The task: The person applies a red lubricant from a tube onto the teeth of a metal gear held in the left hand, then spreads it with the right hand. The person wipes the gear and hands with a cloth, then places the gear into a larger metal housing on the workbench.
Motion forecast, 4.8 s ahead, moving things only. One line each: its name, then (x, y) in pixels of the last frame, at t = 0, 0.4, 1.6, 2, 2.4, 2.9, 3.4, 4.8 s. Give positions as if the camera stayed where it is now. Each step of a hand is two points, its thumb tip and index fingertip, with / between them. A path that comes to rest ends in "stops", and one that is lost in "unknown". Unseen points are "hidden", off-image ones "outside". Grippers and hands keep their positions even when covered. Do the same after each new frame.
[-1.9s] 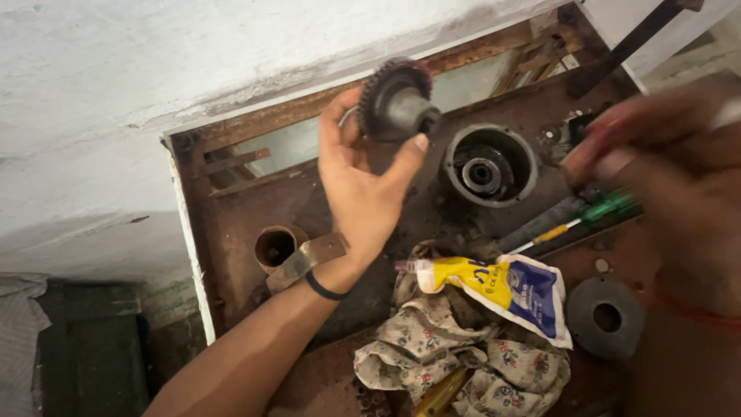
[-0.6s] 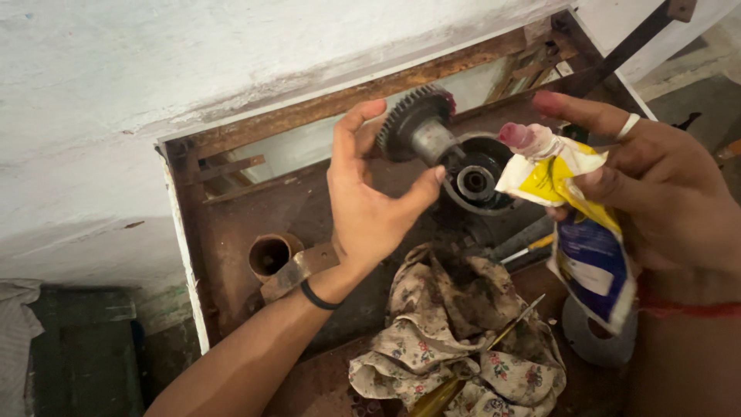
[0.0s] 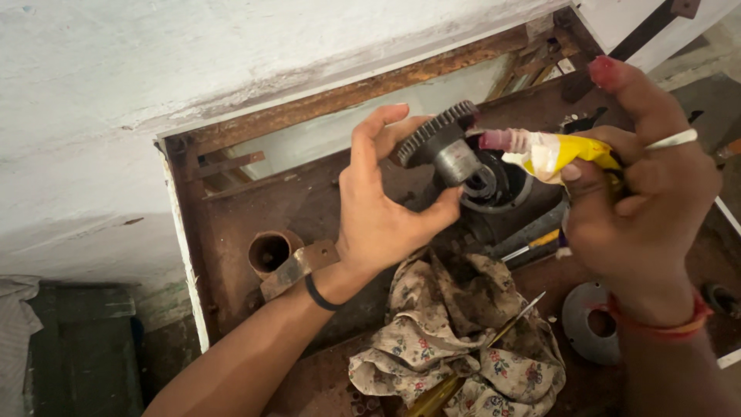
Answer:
metal gear with hub: (443, 141) (448, 154) (454, 157) (439, 139) (430, 135) (441, 149) (447, 150) (445, 139)
yellow and blue grease tube: (573, 162) (567, 160) (575, 167) (552, 288) (503, 332) (503, 319) stops
left hand: (455, 188)/(399, 114) (458, 198)/(407, 118) (454, 203)/(412, 126) (450, 186)/(388, 111) (443, 182)/(378, 103) (463, 193)/(399, 109) (454, 196)/(404, 102) (459, 184)/(396, 110)
right hand: (574, 153)/(613, 167) (570, 154)/(580, 160) (594, 174)/(599, 178) (507, 270)/(447, 228) (479, 308)/(448, 254) (482, 205)/(487, 109) (496, 200)/(484, 120) (482, 213)/(491, 116)

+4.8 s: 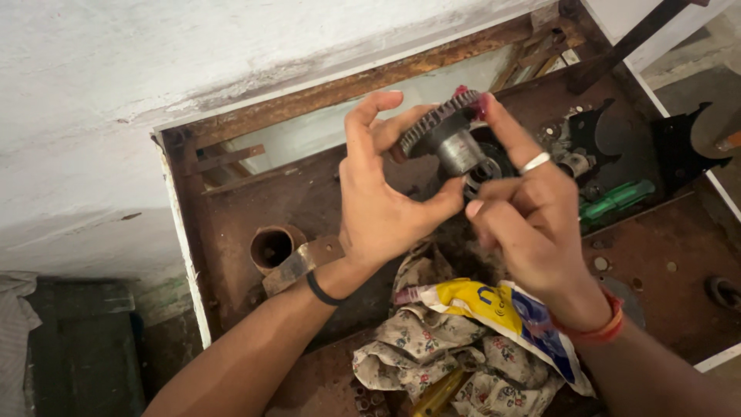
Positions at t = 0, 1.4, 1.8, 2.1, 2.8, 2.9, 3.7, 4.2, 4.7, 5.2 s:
metal gear with hub: (446, 131) (453, 129) (435, 123) (441, 135) (439, 141) (438, 145) (440, 139) (438, 137) (445, 139) (451, 136)
left hand: (460, 177)/(396, 102) (458, 179)/(441, 103) (454, 165)/(401, 105) (469, 182)/(396, 106) (462, 182)/(400, 108) (468, 187)/(402, 103) (460, 181)/(396, 98) (458, 178)/(395, 100) (472, 187)/(404, 102) (461, 186)/(401, 106)
right hand: (483, 206)/(492, 108) (538, 153)/(570, 84) (491, 165)/(526, 89) (450, 186)/(491, 91) (494, 179)/(499, 105) (470, 194)/(468, 115) (477, 163)/(503, 96) (494, 167)/(498, 100) (454, 184)/(476, 92) (472, 208)/(558, 57)

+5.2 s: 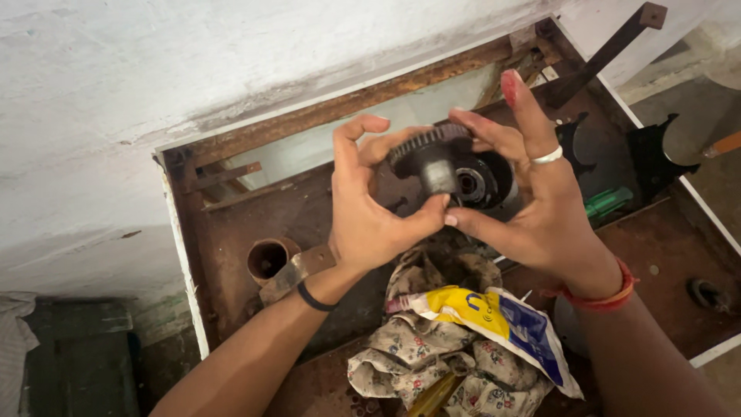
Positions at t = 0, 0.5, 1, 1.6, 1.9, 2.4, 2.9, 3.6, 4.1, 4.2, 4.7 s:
metal gear with hub: (432, 155) (458, 154) (428, 150) (421, 150) (390, 133) (394, 139) (404, 145) (448, 172) (448, 181) (447, 181) (442, 169)
yellow and blue grease tube: (493, 319) (493, 319) (493, 319) (493, 319) (493, 319) (481, 289) (553, 195) (553, 167) (538, 172) (538, 171) (551, 153)
left hand: (443, 200)/(386, 129) (468, 215)/(409, 109) (450, 189)/(377, 110) (443, 187)/(374, 126) (420, 161)/(341, 125) (422, 166)/(342, 123) (434, 173)/(353, 126) (458, 211)/(404, 143) (457, 219)/(414, 142) (458, 218)/(414, 142) (459, 208)/(394, 148)
right hand: (455, 220)/(520, 85) (469, 193)/(540, 84) (487, 176)/(580, 85) (445, 242)/(454, 162) (471, 316)/(475, 246) (476, 309)/(470, 281) (562, 161)/(547, 140) (583, 158)/(551, 150) (564, 162)/(541, 151) (565, 159)/(544, 149) (588, 159)/(568, 139)

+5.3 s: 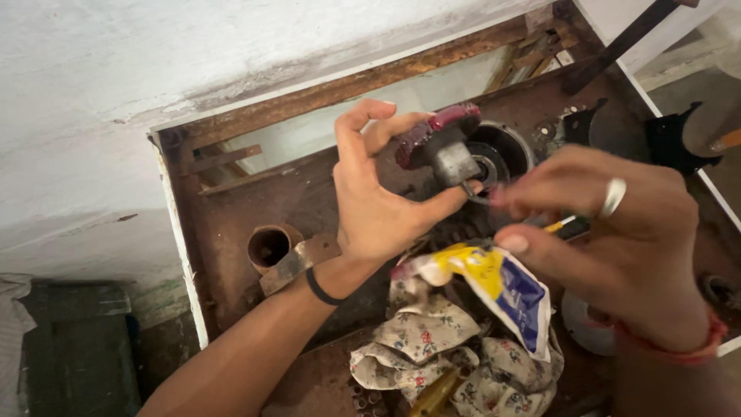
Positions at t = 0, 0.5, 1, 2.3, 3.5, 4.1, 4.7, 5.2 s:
metal gear with hub: (443, 144) (449, 157) (446, 139) (441, 133) (446, 150) (447, 148) (408, 110) (383, 117)
left hand: (464, 184)/(387, 115) (466, 200)/(401, 107) (465, 182)/(388, 121) (464, 184)/(382, 138) (463, 189)/(388, 144) (463, 192)/(397, 144) (413, 137)/(346, 118) (395, 138)/(329, 127)
right hand: (467, 271)/(472, 175) (440, 240)/(459, 126) (494, 184)/(498, 89) (582, 129)/(518, 99) (481, 217)/(481, 116) (485, 239)/(446, 150) (653, 141)/(637, 91) (562, 173)/(516, 145)

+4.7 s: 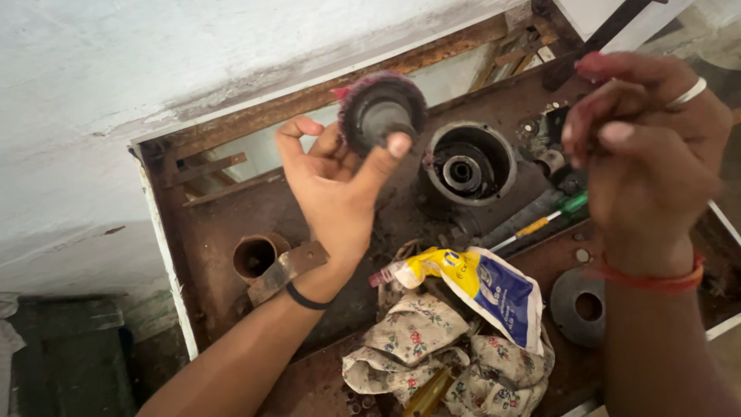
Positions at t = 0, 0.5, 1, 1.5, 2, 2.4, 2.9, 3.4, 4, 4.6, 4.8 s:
metal gear with hub: (383, 116) (361, 122) (362, 123) (362, 124) (360, 123) (361, 123) (366, 126) (403, 144) (431, 143) (479, 142) (505, 140)
left hand: (390, 143)/(323, 127) (373, 145)/(307, 136) (378, 145)/(309, 135) (379, 146)/(312, 136) (379, 145)/(312, 134) (379, 146)/(314, 137) (385, 145)/(315, 134) (430, 185)/(342, 139) (408, 190)/(373, 131) (361, 162)/(338, 128) (362, 160)/(334, 130)
right hand: (621, 135)/(603, 88) (539, 171)/(492, 145) (486, 196)/(468, 156) (493, 202)/(475, 152) (459, 225)/(455, 199) (469, 220)/(480, 166) (484, 189)/(471, 146) (446, 193)/(503, 140) (460, 180)/(565, 99) (526, 133)/(613, 68) (562, 112)/(598, 70)

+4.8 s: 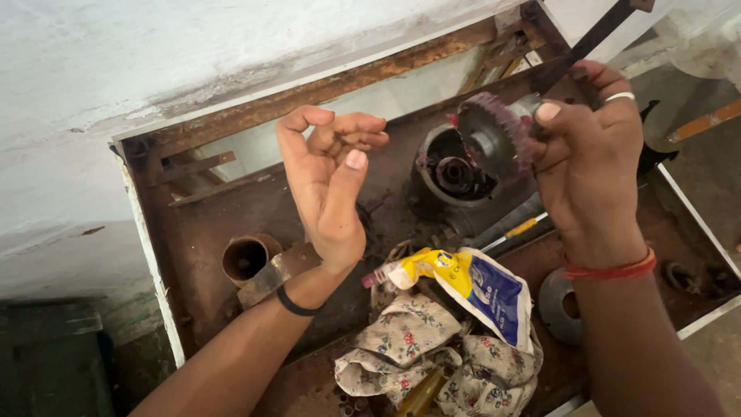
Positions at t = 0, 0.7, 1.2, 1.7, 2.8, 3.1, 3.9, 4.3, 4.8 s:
metal gear with hub: (500, 134) (463, 157) (463, 157) (461, 157) (448, 163) stops
left hand: (358, 155)/(329, 124) (367, 157)/(336, 128) (375, 160)/(345, 129) (383, 163)/(350, 130) (321, 173)/(304, 133) (327, 171)/(317, 136) (331, 182)/(310, 144) (333, 178)/(312, 139) (336, 165)/(317, 112)
right hand: (554, 108)/(587, 67) (488, 155)/(504, 127) (471, 170)/(489, 145) (458, 169)/(501, 134) (388, 44)/outside (368, 71)/outside (362, 58)/outside (370, 40)/outside (515, 102)/(545, 61)

